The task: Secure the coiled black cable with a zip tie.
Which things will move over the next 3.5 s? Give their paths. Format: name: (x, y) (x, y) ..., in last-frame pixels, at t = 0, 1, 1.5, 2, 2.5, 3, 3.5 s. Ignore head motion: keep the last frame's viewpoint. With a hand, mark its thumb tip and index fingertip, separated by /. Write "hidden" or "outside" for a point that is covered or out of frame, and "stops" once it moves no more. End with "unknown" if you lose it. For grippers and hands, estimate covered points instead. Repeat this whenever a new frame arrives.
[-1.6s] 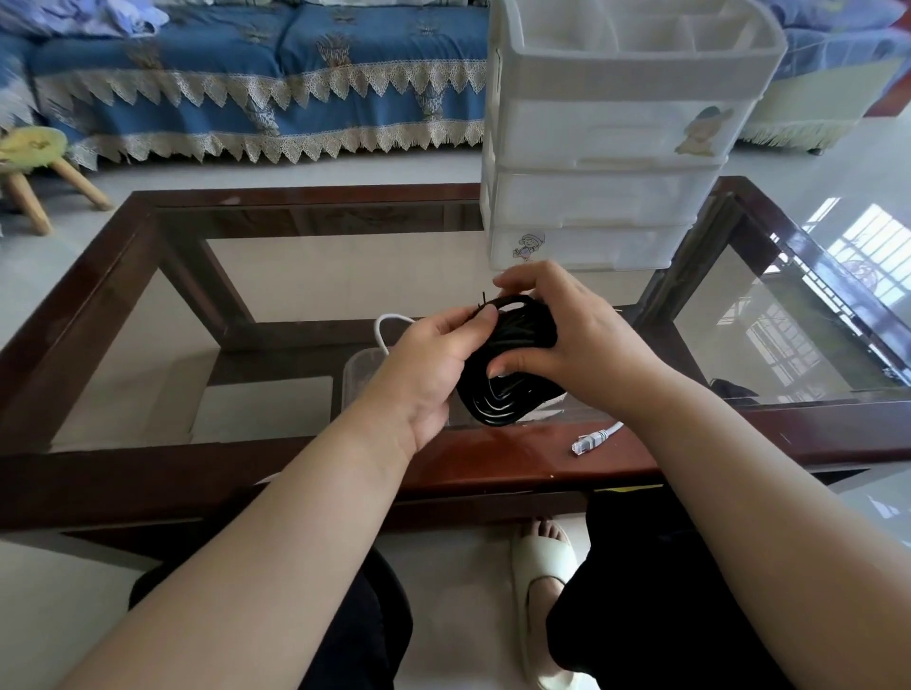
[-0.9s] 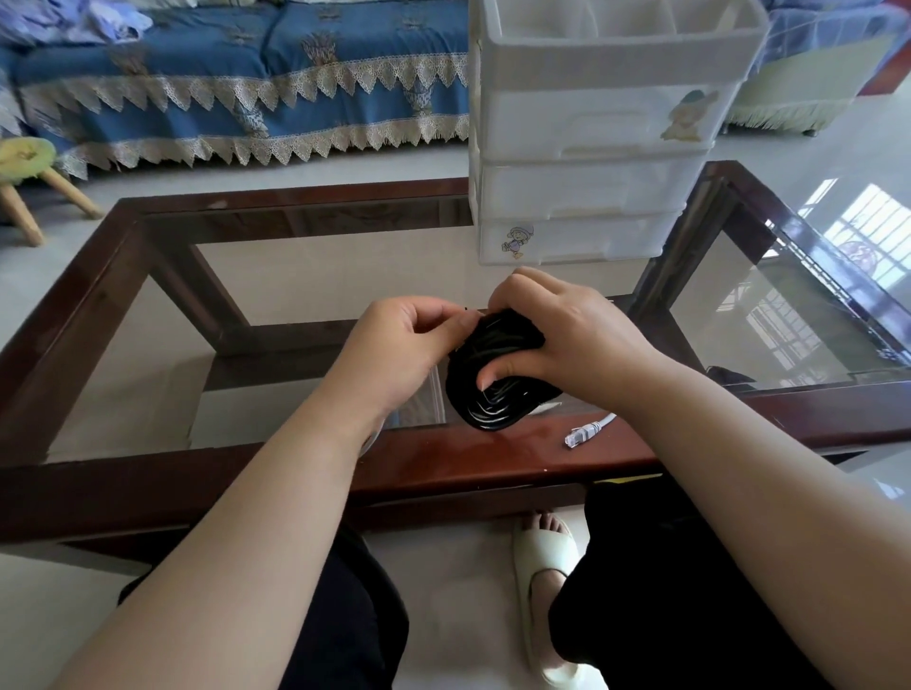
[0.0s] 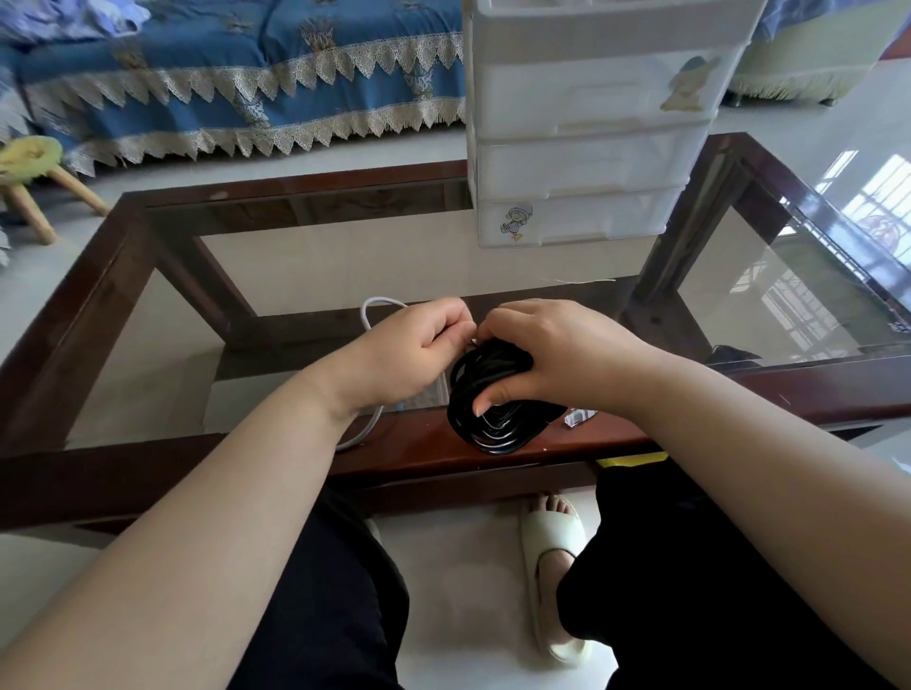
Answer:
coiled black cable: (501, 396) (509, 389) (516, 378) (509, 395) (505, 403) (501, 411) (503, 414)
thin black zip tie: (474, 340) (492, 340) (495, 324) hidden hidden hidden hidden
left hand: (473, 326)/(468, 353) (499, 346)/(511, 362) (505, 329)/(524, 332) (495, 316)/(474, 348) (495, 369)/(445, 396) (475, 338)/(453, 388) (465, 338)/(451, 386)
right hand: (470, 405)/(470, 338) (488, 400)/(498, 342) (495, 384)/(508, 329) (486, 405)/(497, 347) (481, 413)/(491, 355) (477, 425)/(486, 367) (482, 430)/(487, 369)

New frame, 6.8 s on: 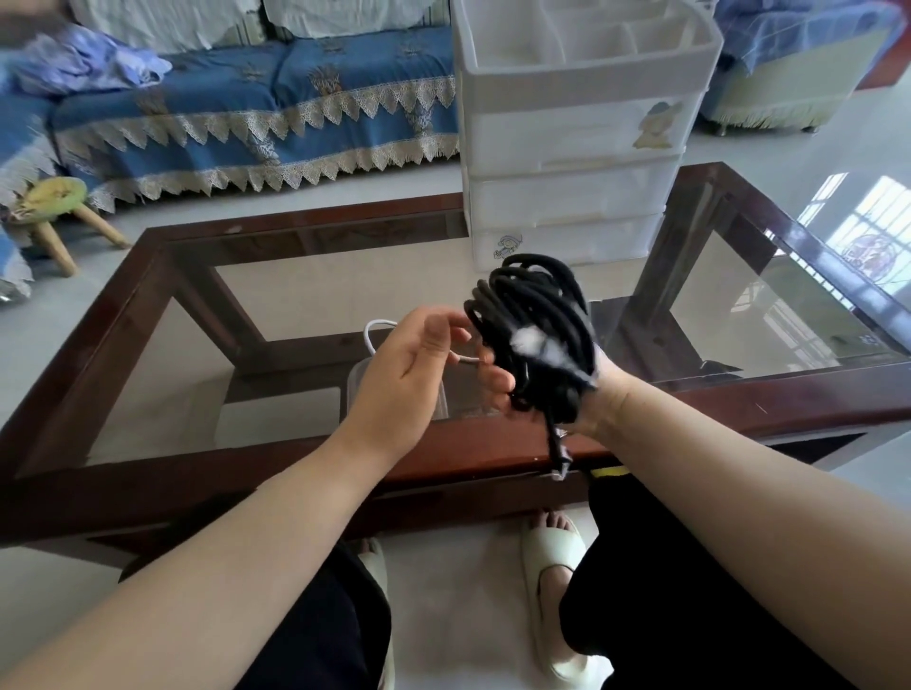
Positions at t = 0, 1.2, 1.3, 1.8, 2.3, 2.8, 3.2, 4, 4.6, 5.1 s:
coiled black cable: (535, 336) (463, 374) (461, 384) (460, 392) (461, 393) (436, 440) (410, 499) (377, 366) (430, 400) (445, 446)
thin black zip tie: hidden (468, 337) (463, 347) (456, 342) (455, 348) (439, 389) (418, 421) (441, 402) (455, 390) (454, 391)
left hand: (445, 313)/(483, 328) (491, 369)/(484, 348) (480, 382)/(483, 362) (470, 354)/(479, 364) (471, 360)/(481, 379) (439, 420)/(468, 405) (408, 462)/(444, 460) (432, 419)/(405, 401) (473, 420)/(458, 386) (472, 454)/(475, 433)
right hand: (500, 314)/(475, 350) (461, 355)/(471, 322) (459, 365)/(470, 329) (435, 384)/(482, 339) (435, 399)/(481, 335) (441, 403)/(443, 379) (415, 418)/(425, 420) (441, 376)/(451, 385) (452, 372)/(469, 402) (446, 399)/(441, 396)

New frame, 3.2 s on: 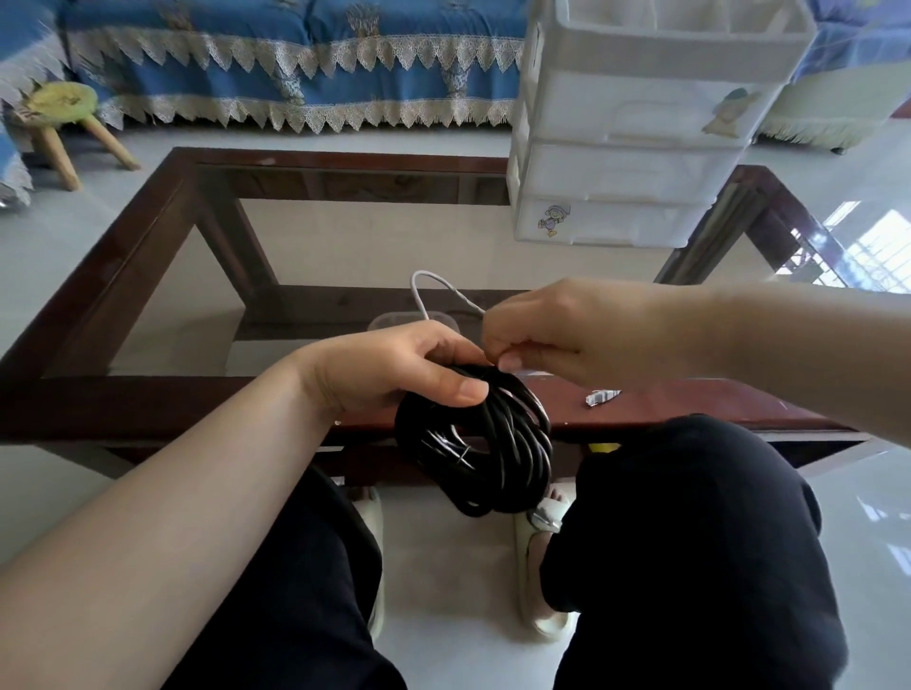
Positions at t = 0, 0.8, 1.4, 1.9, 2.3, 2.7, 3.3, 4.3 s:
coiled black cable: (475, 438) (438, 311) (490, 350) (502, 396) (464, 324) (493, 351) (503, 388) (503, 401)
thin black zip tie: (492, 364) (509, 351) (519, 343) (518, 344) (516, 345) (515, 346) (524, 354) hidden
left hand: (482, 402)/(506, 407) (484, 371)/(462, 350) (534, 374)/(515, 341) (530, 406)/(531, 387) (504, 378)/(483, 350) (526, 370)/(502, 340) (537, 394)/(527, 375) (536, 411)/(526, 394)
right hand: (491, 361)/(499, 365) (501, 329)/(517, 337) (518, 325)/(532, 356) (517, 348)/(503, 347) (516, 338)/(525, 352) (530, 328)/(522, 344) (539, 343)/(521, 341) (523, 360)/(527, 358)

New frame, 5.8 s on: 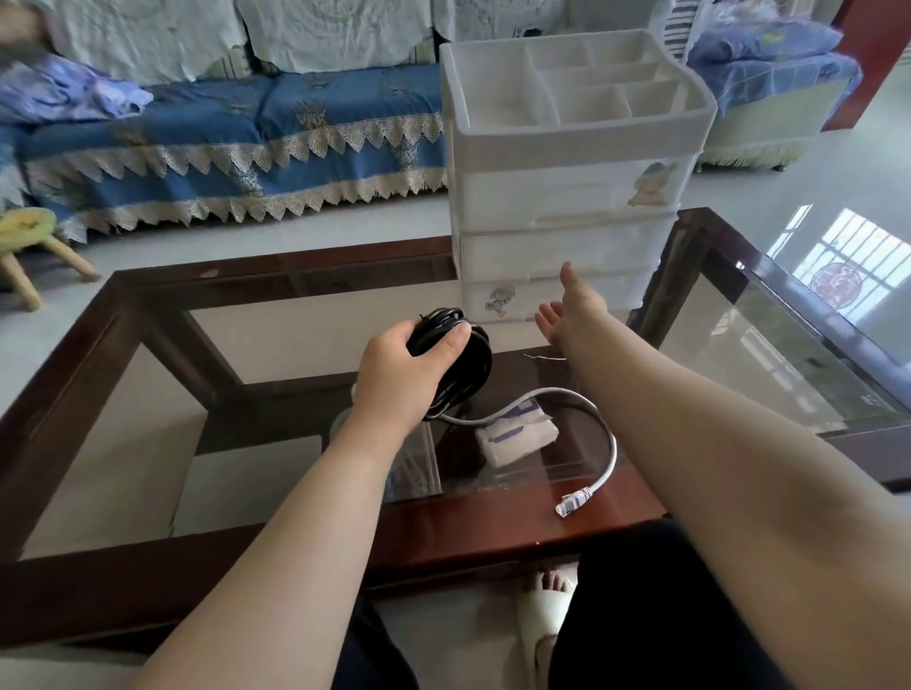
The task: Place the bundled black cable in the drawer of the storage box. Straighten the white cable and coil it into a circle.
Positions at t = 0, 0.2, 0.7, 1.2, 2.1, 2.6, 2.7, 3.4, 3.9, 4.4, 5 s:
coiled black cable: (453, 361) (462, 355) (462, 347) (462, 358) (549, 306) (564, 306) (553, 306) (557, 316) (557, 307) hidden hidden
white network cable: (463, 421) (463, 421) (463, 421) (463, 421) (463, 421) (463, 421) (463, 421) (463, 421) (463, 421) (463, 421) (400, 403)
white plastic drawer with duck sticker: (555, 296) (560, 301) (561, 313) (569, 342) (589, 349) (589, 349) (589, 349) (589, 349) (583, 349) (559, 298) (561, 300)
left hand: (467, 319)/(454, 334) (475, 315)/(464, 323) (462, 294)/(461, 319) (445, 298)/(457, 324) (513, 265)/(535, 299) (547, 278)/(540, 285) (551, 320)/(529, 319) (554, 329)/(533, 305) (546, 181)/(521, 121) (546, 185)/(523, 122) (561, 412)/(533, 413)
right hand: (554, 260)/(551, 291) (549, 274)/(546, 300) (585, 263)/(595, 296) (544, 339)/(563, 301) (549, 324)/(551, 302) (560, 292)/(563, 290) (563, 294)/(564, 291) (571, 299)/(604, 316) (560, 361)/(562, 381) (553, 323)/(549, 302) (548, 415)/(547, 396)

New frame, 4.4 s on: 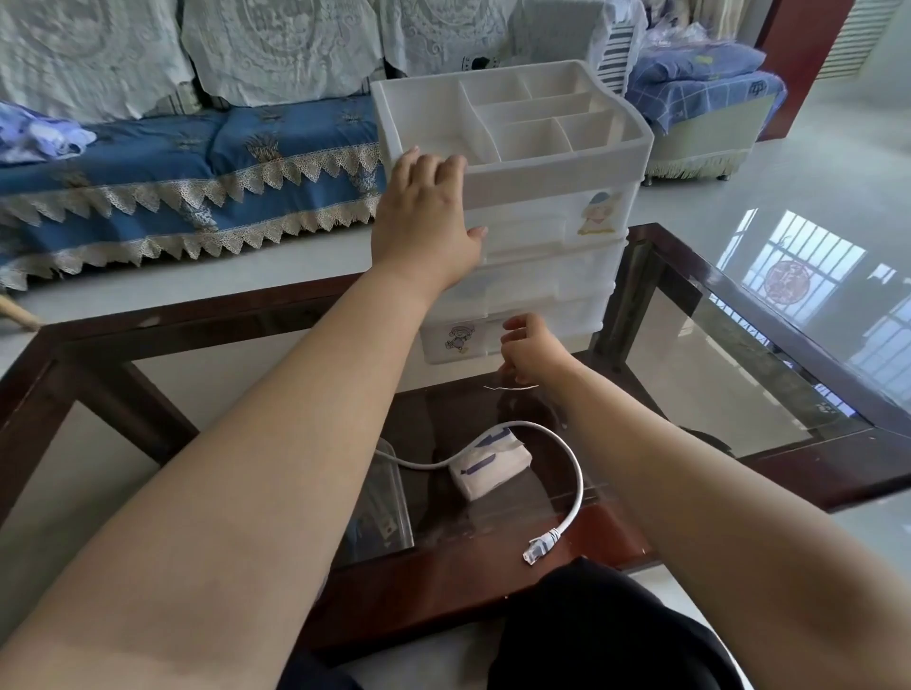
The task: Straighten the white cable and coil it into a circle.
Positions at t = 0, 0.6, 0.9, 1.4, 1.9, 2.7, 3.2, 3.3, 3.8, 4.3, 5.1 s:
white network cable: (420, 465) (351, 454) (284, 444) (317, 450) (264, 494) (367, 477) (323, 436) (287, 432) (215, 492) (307, 489) (330, 447)
left hand: (487, 219)/(457, 156) (521, 456)/(493, 457) (414, 399)/(435, 426) (77, 382)/(102, 354) (151, 394)/(212, 395) (276, 410)/(281, 483) (127, 391)/(137, 396) (109, 397)/(108, 406) (162, 398)/(185, 424) (282, 426)/(302, 466) (249, 396)/(271, 434)
right hand: (511, 354)/(506, 332) (511, 454)/(510, 432) (425, 346)/(422, 371) (290, 419)/(297, 421) (248, 502)/(230, 506) (283, 431)/(323, 453) (307, 447)/(322, 419) (270, 497)/(292, 442) (198, 603)/(203, 582) (262, 449)/(276, 495) (312, 383)/(353, 433)

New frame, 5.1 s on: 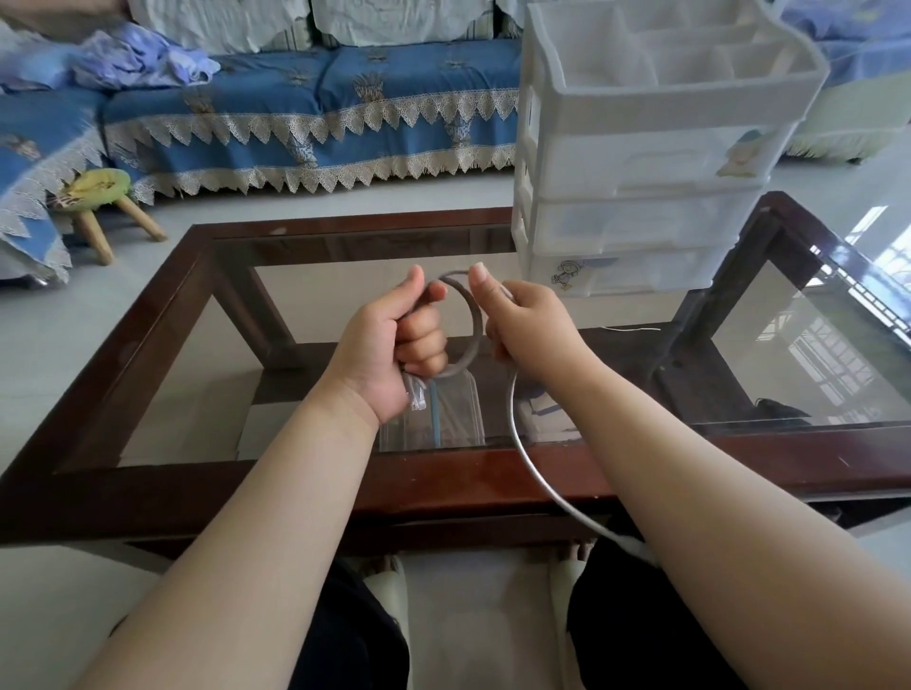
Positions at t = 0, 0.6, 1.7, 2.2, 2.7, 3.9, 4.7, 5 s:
white network cable: (463, 334) (361, 319) (463, 375) (430, 323) (412, 334) (421, 356) (466, 373) (465, 382)
left hand: (418, 268)/(438, 299) (268, 288)/(288, 305) (449, 297)/(470, 336) (393, 273)/(393, 314) (380, 283)/(383, 313) (381, 286)/(407, 323) (442, 292)/(473, 344) (432, 324)/(455, 348)
right hand: (470, 265)/(493, 319) (437, 377)/(433, 370) (442, 309)/(475, 344) (497, 313)/(491, 311) (455, 394)/(450, 365) (424, 353)/(443, 377) (441, 352)/(442, 316) (445, 339)/(449, 334)

